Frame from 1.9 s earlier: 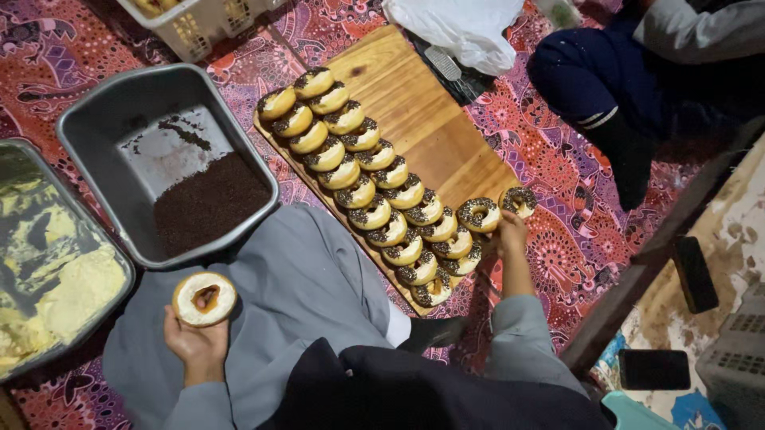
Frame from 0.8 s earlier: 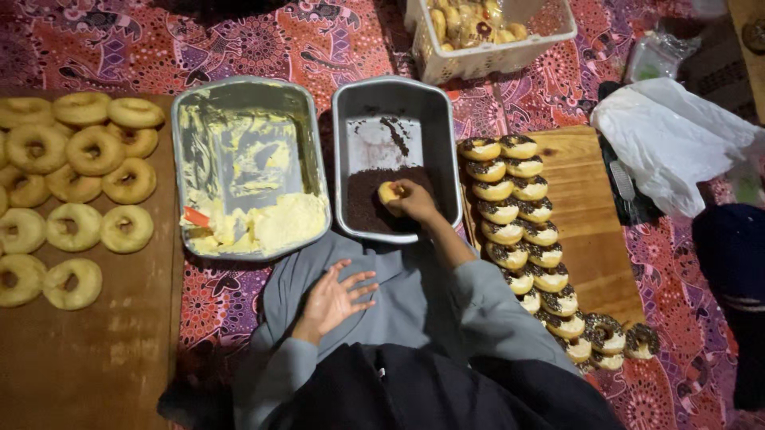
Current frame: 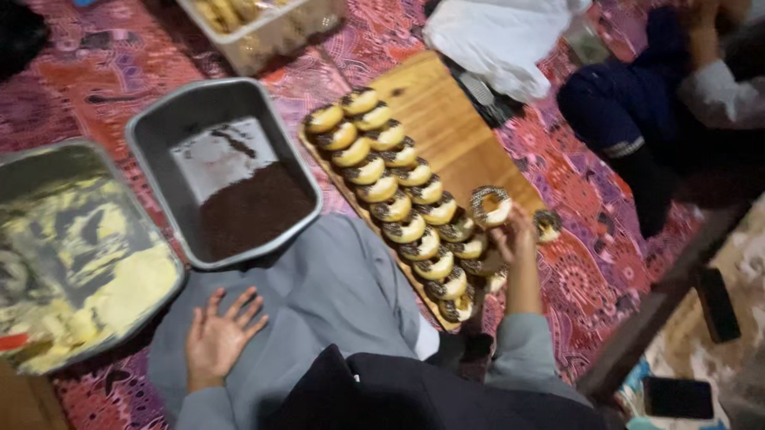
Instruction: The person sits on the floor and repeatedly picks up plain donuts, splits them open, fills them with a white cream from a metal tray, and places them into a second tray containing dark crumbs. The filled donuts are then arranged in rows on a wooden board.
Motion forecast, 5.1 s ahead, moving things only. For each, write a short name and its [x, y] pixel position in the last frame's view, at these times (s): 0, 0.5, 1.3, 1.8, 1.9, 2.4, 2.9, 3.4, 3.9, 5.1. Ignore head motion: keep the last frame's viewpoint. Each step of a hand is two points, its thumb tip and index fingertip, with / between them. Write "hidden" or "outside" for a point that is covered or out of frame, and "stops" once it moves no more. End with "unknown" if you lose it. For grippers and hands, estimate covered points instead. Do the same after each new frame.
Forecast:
cream-topped ring donut: [489, 207] [488, 219] stops
golden ring donut: outside outside outside outside outside outside outside outside outside [189, 307]
pale ring donut: outside outside outside outside outside outside outside outside outside [98, 393]
left hand: [195, 308]/[222, 290] [187, 310]/[215, 291] [185, 306]/[215, 288] [185, 306]/[214, 288] [183, 307]/[214, 288] [184, 308]/[214, 289] [184, 315]/[215, 292] [154, 371]/[171, 348] outside [132, 366]/[148, 346]
right hand: [511, 214]/[511, 204] [508, 216]/[510, 208] [501, 258]/[513, 216] [497, 256]/[514, 217] [497, 254]/[515, 215] [487, 242]/[501, 199] [489, 238]/[508, 198] [330, 204]/[328, 197] [235, 231]/[230, 221] [176, 342]/[156, 326]

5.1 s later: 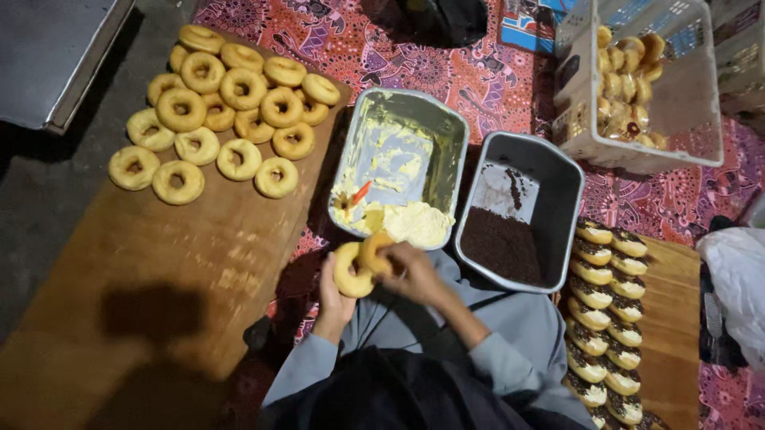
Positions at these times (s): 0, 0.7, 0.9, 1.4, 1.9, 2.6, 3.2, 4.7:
golden ring donut: [377, 253] [405, 218] [369, 256] [403, 248] [426, 295] [474, 315] [470, 297] [649, 403]
pale ring donut: [351, 270] [361, 266] [357, 268] [376, 274] [410, 298] [454, 317] [441, 294] [456, 298]
left hand: [329, 257]/[344, 254] [327, 254]/[351, 244] [329, 255]/[353, 244] [340, 254]/[366, 245] [381, 266]/[404, 259] [420, 293]/[435, 272] [405, 275]/[426, 266] [391, 274]/[414, 266]
right hand: [383, 277]/[383, 256] [392, 235]/[393, 224] [381, 278]/[375, 263] [397, 279]/[397, 258] [434, 307]/[432, 280] [465, 329]/[470, 304] [457, 316]/[471, 281] [659, 414]/[664, 405]

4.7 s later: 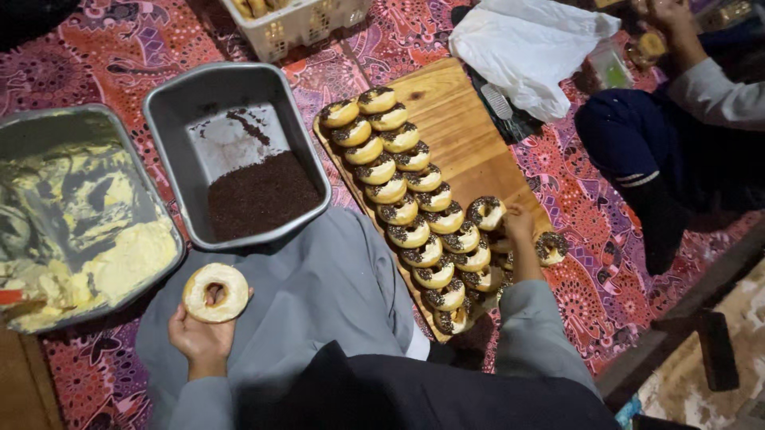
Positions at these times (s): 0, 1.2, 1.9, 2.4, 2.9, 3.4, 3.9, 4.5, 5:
golden ring donut: [485, 213] [469, 232] stops
pale ring donut: [215, 293] [273, 184] [493, 196] [475, 199] hidden hidden hidden hidden hidden
golden ring donut: outside outside outside outside outside outside [59, 342] [112, 254] [103, 267]
pale ring donut: outside outside outside outside outside outside [50, 376] [117, 344] [125, 331]
left hand: [179, 306]/[205, 276] [207, 287]/[228, 272] [187, 290]/[211, 273] [187, 295]/[210, 277] outside outside [74, 358]/[64, 350] [102, 348]/[127, 321] [112, 339]/[127, 307]
right hand: [506, 210]/[507, 199] [289, 187]/[282, 177] [510, 194]/[516, 182] [498, 193]/[508, 182] [296, 257]/[279, 251] [172, 298]/[150, 298] [140, 322]/[124, 300] [153, 256]/[129, 238] [145, 275]/[125, 257]

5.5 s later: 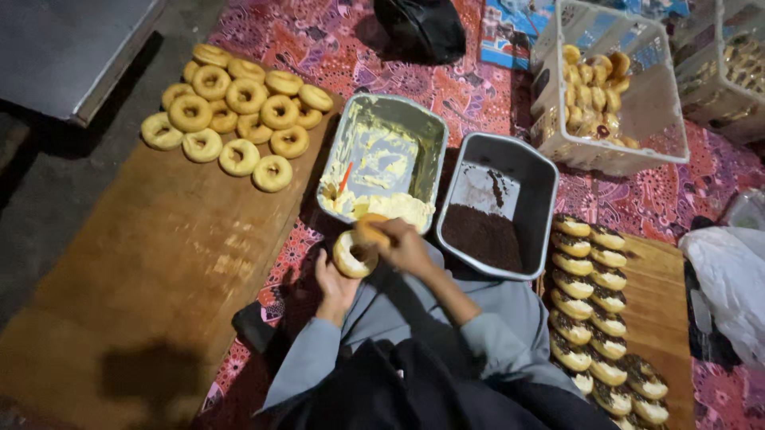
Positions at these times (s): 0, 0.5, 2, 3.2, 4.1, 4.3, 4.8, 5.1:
golden ring donut: [373, 231] [412, 253] [503, 249] [649, 357] stops
pale ring donut: [354, 253] [376, 266] [410, 282] [456, 315] [544, 286] [626, 333] [630, 331] [641, 333]
left hand: [322, 251]/[347, 240] [348, 262]/[367, 247] [384, 270]/[404, 267] [435, 283]/[451, 293] [405, 264]/[423, 267] [402, 260]/[420, 264] [400, 258]/[420, 263] [360, 270]/[382, 271]
right hand: [375, 245]/[375, 225] [408, 281]/[402, 252] [506, 254]/[497, 241] [483, 299]/[463, 291] [567, 292]/[557, 280] [650, 347]/[647, 333] [651, 340]/[658, 335] [648, 334]/[659, 326]

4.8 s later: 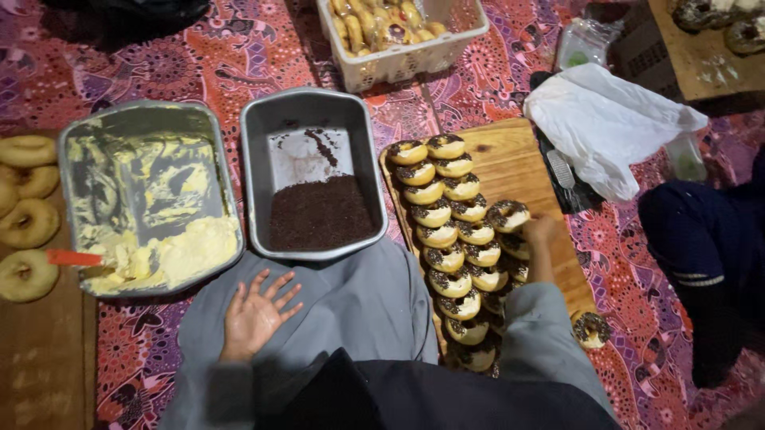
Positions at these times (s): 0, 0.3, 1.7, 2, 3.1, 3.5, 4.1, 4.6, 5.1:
golden ring donut: outside outside [198, 312] [172, 324] [177, 246] [176, 306] [260, 316] [282, 317] [264, 322]
pale ring donut: [26, 275] [26, 275] [203, 337] [184, 331] [198, 310] [212, 308] [246, 307] [266, 311] [253, 285]
left hand: [241, 282]/[268, 272] [204, 317]/[233, 302] [198, 330]/[176, 314] [166, 320]/[184, 302] [168, 312]/[186, 290] [188, 308]/[208, 283] [219, 295]/[247, 275] [260, 317]/[262, 282] [225, 286]/[256, 266]
right hand: [528, 215]/[532, 207] [517, 216]/[523, 205] [229, 299]/[226, 288] [202, 327]/[201, 310] [199, 270]/[192, 260] [218, 317]/[192, 298] [294, 323]/[265, 301] [300, 308]/[302, 271] [305, 335]/[282, 310]

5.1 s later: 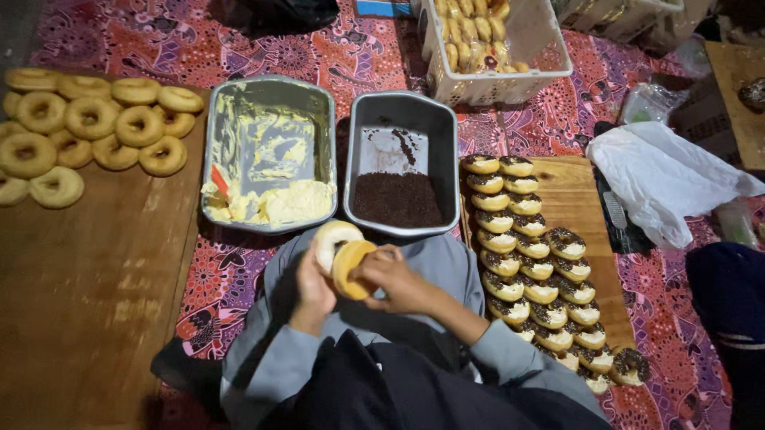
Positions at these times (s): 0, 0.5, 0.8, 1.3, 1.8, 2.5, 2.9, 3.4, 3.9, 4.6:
golden ring donut: [355, 269] [399, 200] [440, 214] [568, 222] [562, 223] [562, 223] [562, 223] [562, 223] [562, 223] hidden
pale ring donut: [336, 245] [351, 270] [343, 270] [329, 270] [368, 288] [399, 204] [489, 219] [558, 202] [557, 206] hidden
left hand: [310, 242]/[337, 233] [326, 262]/[350, 256] [316, 262]/[340, 256] [300, 260]/[329, 257] [345, 271]/[362, 267] [326, 251]/[346, 247] [320, 249]/[341, 246] [316, 249]/[338, 246] [286, 264]/[305, 256] [77, 185]/[30, 169]
right hand: [370, 300]/[359, 271] [392, 215]/[394, 203] [463, 214]/[450, 208] [579, 228]/[585, 222] [485, 240]/[466, 244] [392, 211]/[392, 203] [510, 220]/[499, 209] [574, 202]/[578, 197] [521, 240]/[526, 231] [325, 294]/[315, 288]

